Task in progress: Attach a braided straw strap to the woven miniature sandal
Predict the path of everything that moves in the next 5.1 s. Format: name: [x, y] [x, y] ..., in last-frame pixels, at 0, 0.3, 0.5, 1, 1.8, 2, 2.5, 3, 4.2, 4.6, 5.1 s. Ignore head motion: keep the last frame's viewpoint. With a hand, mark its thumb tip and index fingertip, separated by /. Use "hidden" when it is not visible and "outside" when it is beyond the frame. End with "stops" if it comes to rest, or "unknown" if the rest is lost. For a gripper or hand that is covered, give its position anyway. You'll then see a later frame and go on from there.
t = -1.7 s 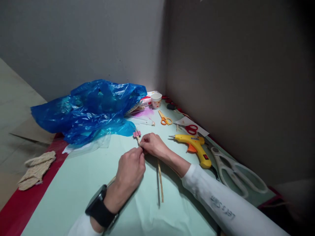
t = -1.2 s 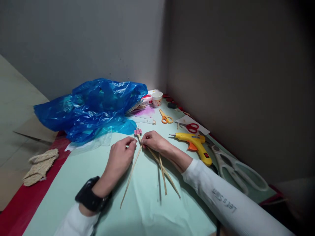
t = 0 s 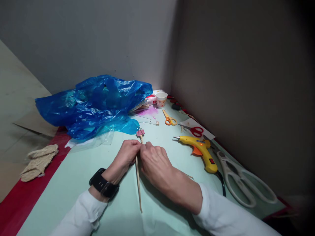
straw braid with pink binder clip: [142, 142] [141, 143] [140, 144] [140, 144] [139, 140] [139, 137] [129, 148] [128, 148] [125, 143] stops
left hand: [145, 144]/[141, 151] [144, 147]/[138, 152] [144, 149]/[138, 152] [144, 147]/[139, 150] [143, 142]/[139, 146] [142, 141]/[137, 148] [132, 153]/[131, 164] [130, 154]/[131, 160] [129, 148]/[130, 154] [129, 150]/[125, 158] [129, 147]/[130, 153]
right hand: [146, 157]/[142, 153] [141, 162]/[136, 160] [145, 146]/[143, 148] [146, 143]/[141, 148] [137, 120]/[138, 124] [136, 115]/[138, 120] [127, 132]/[124, 134] [125, 134]/[127, 141] [124, 141]/[128, 145] [123, 143]/[129, 149] [122, 149]/[121, 148]

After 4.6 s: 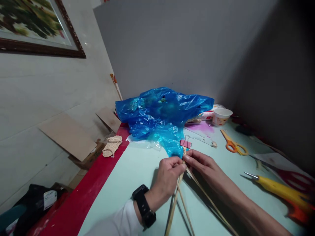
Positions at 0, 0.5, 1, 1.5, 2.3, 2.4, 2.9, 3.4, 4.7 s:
straw braid with pink binder clip: [185, 159] [184, 160] [194, 166] [194, 162] [194, 161] [194, 162] [196, 161] [196, 162] [200, 170]
left hand: [187, 166]/[183, 174] [188, 163]/[187, 170] [200, 169]/[192, 175] [197, 165]/[196, 170] [200, 165]/[195, 170] [201, 166]/[196, 170] [201, 170]/[195, 172] [199, 170]/[193, 174] [208, 195]/[209, 201]
right hand: [183, 157]/[185, 165] [184, 164]/[178, 160] [193, 153]/[194, 160] [194, 145]/[190, 144] [194, 145]/[189, 141] [193, 147]/[188, 146] [200, 161]/[198, 166] [200, 166]/[196, 173] [202, 170]/[200, 171]

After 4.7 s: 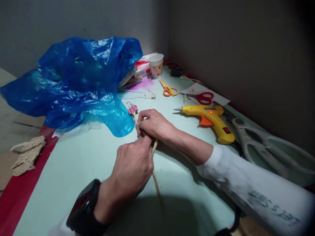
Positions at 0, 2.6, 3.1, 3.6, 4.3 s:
blue plastic bag: [76, 82] [76, 82] [76, 82] [76, 82] [69, 80]
left hand: [147, 146]/[149, 149] [135, 132]/[131, 137] [134, 132]/[132, 145] [142, 144]/[145, 138] [120, 104]/[116, 97]
right hand: [142, 126]/[138, 128] [135, 126]/[136, 135] [141, 127]/[138, 132] [141, 127]/[136, 132] [143, 127]/[140, 133]

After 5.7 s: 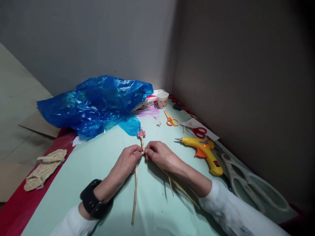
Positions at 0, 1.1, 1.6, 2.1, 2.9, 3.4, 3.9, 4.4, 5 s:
left hand: [145, 153]/[143, 156] [144, 156]/[139, 160] [146, 155]/[142, 160] [143, 159]/[140, 172] [145, 153]/[144, 155] [148, 155]/[146, 154] [147, 156]/[143, 162] [145, 157]/[142, 163] [145, 158]/[139, 164]
right hand: [147, 151]/[146, 158] [140, 166]/[139, 165] [143, 151]/[145, 160] [146, 153]/[144, 160] [147, 155]/[145, 161] [147, 157]/[144, 164] [148, 157]/[146, 163] [151, 162]/[149, 165] [144, 163]/[144, 166]

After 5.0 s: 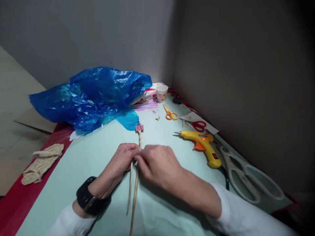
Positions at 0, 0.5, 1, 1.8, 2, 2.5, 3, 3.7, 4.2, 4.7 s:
left hand: [143, 151]/[138, 157] [144, 152]/[136, 158] [142, 157]/[139, 169] [148, 148]/[146, 152] [149, 151]/[146, 154] [147, 149]/[142, 156] [146, 151]/[138, 157] [148, 154]/[142, 159] [141, 156]/[139, 170] [151, 171]/[152, 175]
right hand: [142, 156]/[142, 159] [143, 147]/[144, 154] [146, 149]/[144, 155] [145, 148]/[144, 154] [146, 149]/[143, 154] [154, 156]/[147, 155] [144, 169]/[140, 168] [145, 149]/[144, 158] [146, 152]/[145, 162] [145, 153]/[140, 161]

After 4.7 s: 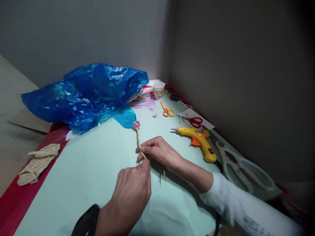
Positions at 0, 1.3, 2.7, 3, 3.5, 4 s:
left hand: [149, 168]/[150, 172] [142, 155]/[137, 160] [139, 159]/[137, 172] [147, 181]/[150, 186] [140, 149]/[139, 155] [143, 153]/[140, 159]
right hand: [142, 150]/[138, 158] [146, 164]/[143, 162] [142, 153]/[144, 163] [142, 153]/[138, 163] [142, 157]/[141, 164] [144, 157]/[141, 159]

